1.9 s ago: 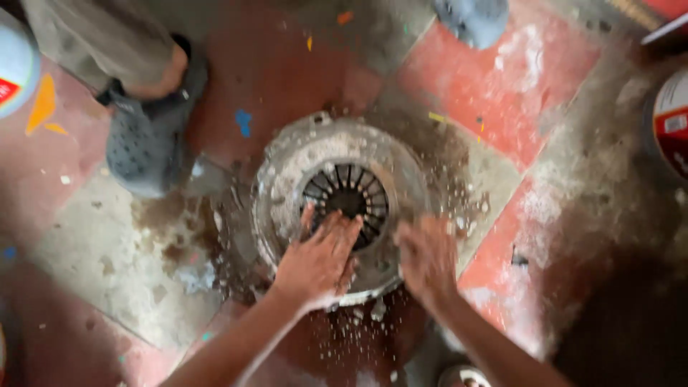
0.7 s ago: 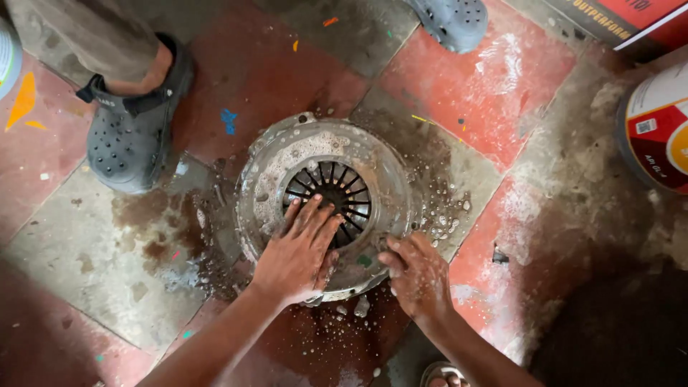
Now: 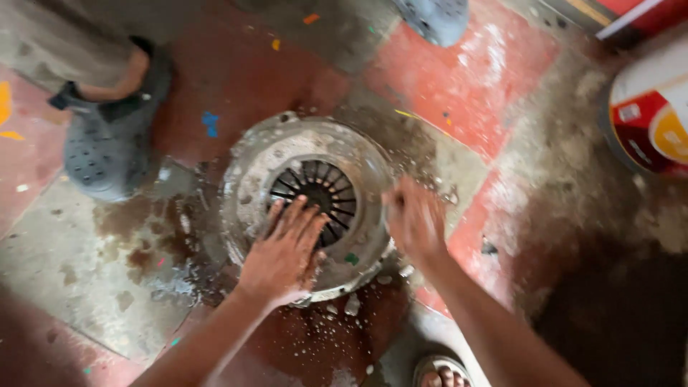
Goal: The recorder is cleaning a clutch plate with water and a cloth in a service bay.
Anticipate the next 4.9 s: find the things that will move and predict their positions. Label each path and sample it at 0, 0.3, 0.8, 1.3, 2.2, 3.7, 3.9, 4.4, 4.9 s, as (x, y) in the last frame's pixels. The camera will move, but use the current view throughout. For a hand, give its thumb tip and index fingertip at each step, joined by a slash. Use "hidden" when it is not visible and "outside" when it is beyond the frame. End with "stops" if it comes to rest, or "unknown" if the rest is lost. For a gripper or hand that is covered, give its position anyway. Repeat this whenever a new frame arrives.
small wet scrubbing cloth: hidden hidden hidden hidden (395, 211) (385, 165) (376, 155) (373, 154) (391, 172)
left hand: (321, 253)/(319, 214) (320, 250)/(318, 213) (315, 250)/(314, 213) (314, 248)/(313, 214) stops
right hand: (389, 203)/(395, 208) (406, 226)/(402, 231) (417, 213)/(406, 202) (404, 187)/(401, 188) (405, 208)/(402, 205) (388, 160)/(386, 163) (383, 154)/(380, 147) (383, 155)/(378, 147) (422, 178)/(406, 169)

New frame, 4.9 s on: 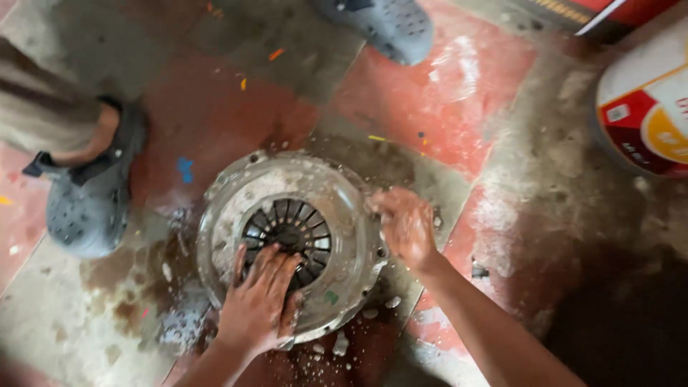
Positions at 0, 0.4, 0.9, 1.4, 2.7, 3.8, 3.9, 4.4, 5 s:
round metal clutch pressure plate: (289, 245) (290, 248) (294, 253) (295, 259) (291, 257) (288, 242) (290, 242) (286, 254) (267, 258)
small wet scrubbing cloth: (375, 207) (377, 195) (390, 267) (387, 267) hidden (365, 311) (364, 312) (374, 277) (343, 208)
left hand: (297, 292)/(294, 255) (297, 294)/(294, 255) (299, 299)/(296, 260) (301, 303)/(299, 262) (300, 304)/(298, 261) (308, 284)/(294, 272) (299, 284)/(295, 271) (300, 287)/(294, 280) (287, 272)/(283, 265)
right hand: (407, 212)/(391, 203) (394, 185)/(382, 184) (430, 259)/(407, 247) (427, 270)/(411, 271) (359, 273)/(358, 257) (378, 315)/(369, 313) (381, 317)/(371, 314) (392, 280)/(382, 277) (383, 217)/(355, 210)

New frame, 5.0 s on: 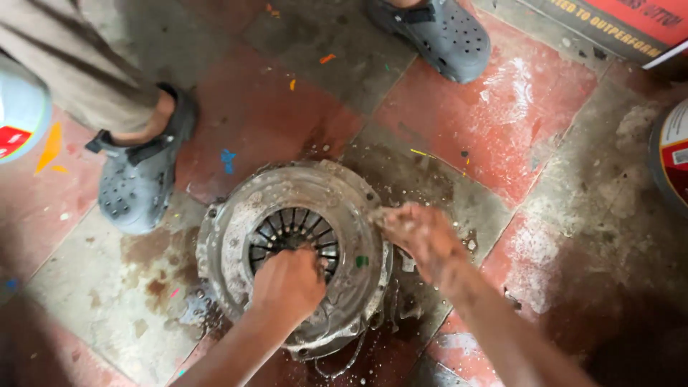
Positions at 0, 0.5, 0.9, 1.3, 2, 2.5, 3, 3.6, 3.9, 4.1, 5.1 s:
round metal clutch pressure plate: (295, 256) (304, 256) (299, 261) (301, 255) (297, 253) (302, 253) (302, 254) (279, 259) (305, 256) (298, 266) (298, 266)
left hand: (313, 273)/(308, 266) (315, 292)/(317, 251) (313, 295)/(311, 256) (316, 288)/(314, 254) (311, 284)/(312, 258) (313, 290)/(313, 263) (314, 286)/(313, 264) (302, 300)/(303, 260) (314, 297)/(312, 257) (294, 293)/(297, 258) (254, 290)/(252, 250)
right hand: (420, 233)/(389, 220) (381, 252)/(377, 225) (379, 248)/(373, 227) (377, 266)/(375, 254) (379, 250)/(380, 243) (386, 217)/(392, 216) (361, 315)/(369, 314) (389, 266)/(369, 266) (388, 301)/(363, 295) (370, 276)/(360, 272) (354, 324)/(345, 297)

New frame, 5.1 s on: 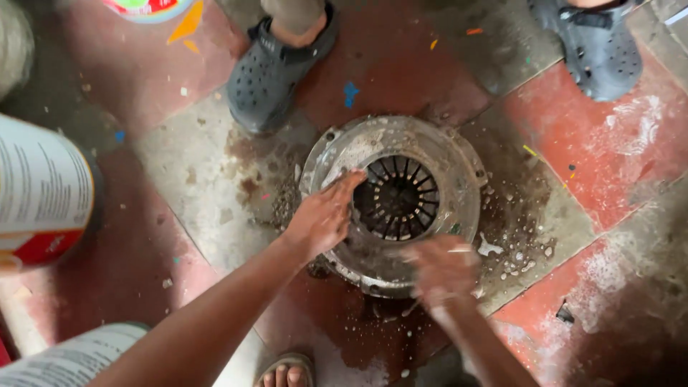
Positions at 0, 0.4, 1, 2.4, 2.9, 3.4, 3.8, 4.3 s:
round metal clutch pressure plate: (392, 203) (393, 201) (403, 201) (412, 194) (409, 195) (416, 189) stops
small wet scrubbing cloth: hidden hidden hidden (478, 218) (431, 283) (466, 248) (443, 270) (473, 243)
left hand: (340, 210)/(360, 172) (344, 209)/(367, 173) (349, 210)/(379, 176) (412, 220)/(403, 201) (412, 218)/(403, 199) (416, 217)/(406, 201) stops
right hand: (422, 273)/(421, 248) (455, 288)/(441, 265) (470, 289)/(442, 275) (495, 226)/(487, 216) (443, 287)/(444, 271) (473, 266)/(469, 271) (451, 277)/(457, 263) (475, 253)/(476, 239)

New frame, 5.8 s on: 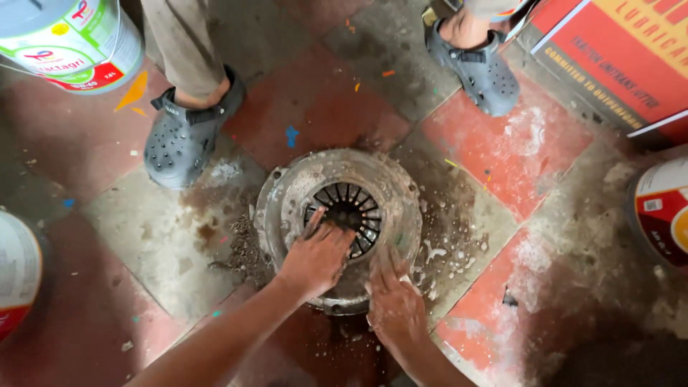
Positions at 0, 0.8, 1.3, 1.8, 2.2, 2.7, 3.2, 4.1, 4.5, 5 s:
round metal clutch pressure plate: (339, 228) (339, 220) (346, 212) (350, 211) (347, 212) (347, 209) (345, 217) (352, 232) (357, 234) (368, 232)
small wet scrubbing cloth: (387, 277) (392, 260) (423, 191) (417, 199) (424, 200) (419, 198) (404, 253) (445, 299) (439, 256) (429, 287)
left hand: (344, 253)/(349, 230) (356, 241)/(343, 243) (358, 234)/(347, 237) (359, 232)/(350, 233) (356, 232)/(346, 235) (357, 230)/(346, 234) (358, 234)/(341, 241) (371, 242)/(358, 246) (379, 248)/(370, 253) (392, 247)/(369, 249)
right hand: (384, 276)/(383, 255) (396, 258)/(392, 254) (418, 184)/(416, 193) (420, 208)/(420, 208) (433, 206)/(430, 201) (435, 198)/(425, 202) (405, 268)/(395, 266) (444, 298)/(440, 300) (434, 264)/(433, 246) (430, 286)/(429, 278)

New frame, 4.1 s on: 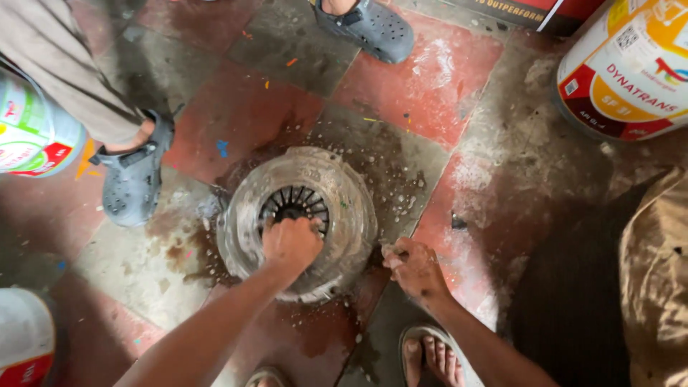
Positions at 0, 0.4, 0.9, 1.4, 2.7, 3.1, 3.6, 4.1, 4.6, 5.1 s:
round metal clutch pressure plate: (297, 223) (301, 222) (306, 218) (303, 222) (288, 192) (285, 191) (284, 189) (282, 192) stops
small wet scrubbing cloth: (391, 254) (381, 219) (375, 248) (374, 259) (362, 226) (355, 241) (338, 238) hidden hidden hidden
left hand: (313, 226)/(307, 232) (322, 228)/(319, 235) (327, 224)/(314, 231) (317, 293)/(307, 227) (306, 238)/(292, 196) (305, 236)/(291, 195) (304, 236)/(290, 194) (303, 237)/(288, 195) (299, 236)/(288, 196) (287, 242)/(289, 198)
right hand: (388, 252)/(389, 255) (377, 228)/(375, 213) (377, 247)/(373, 240) (378, 256)/(375, 249) (368, 223)/(360, 223) (363, 238)/(355, 239) (350, 235)/(337, 239) (344, 223)/(333, 224) (344, 239)/(347, 243) (332, 237)/(340, 243)

